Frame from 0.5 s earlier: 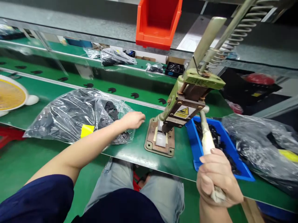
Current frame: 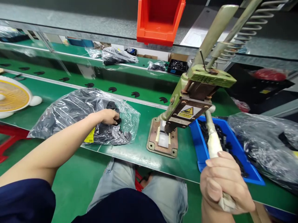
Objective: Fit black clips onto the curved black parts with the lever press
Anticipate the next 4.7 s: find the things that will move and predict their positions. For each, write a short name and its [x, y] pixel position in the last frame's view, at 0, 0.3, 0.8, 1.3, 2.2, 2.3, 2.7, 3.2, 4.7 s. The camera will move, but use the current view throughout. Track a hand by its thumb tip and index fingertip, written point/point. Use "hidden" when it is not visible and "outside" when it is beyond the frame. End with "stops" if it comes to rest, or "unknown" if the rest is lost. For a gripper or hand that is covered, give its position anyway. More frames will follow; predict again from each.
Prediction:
curved black part: hidden [125, 118] [124, 116] [129, 121] [139, 131] [140, 131] [145, 130] [156, 130] [160, 134]
left hand: [117, 124]/[115, 121] [127, 117]/[124, 116] [127, 110]/[120, 109] [134, 112]/[131, 114] [144, 127]/[147, 128] [144, 126]/[147, 126] [146, 129]/[147, 127] [159, 129]/[154, 129] [166, 133]/[163, 132]

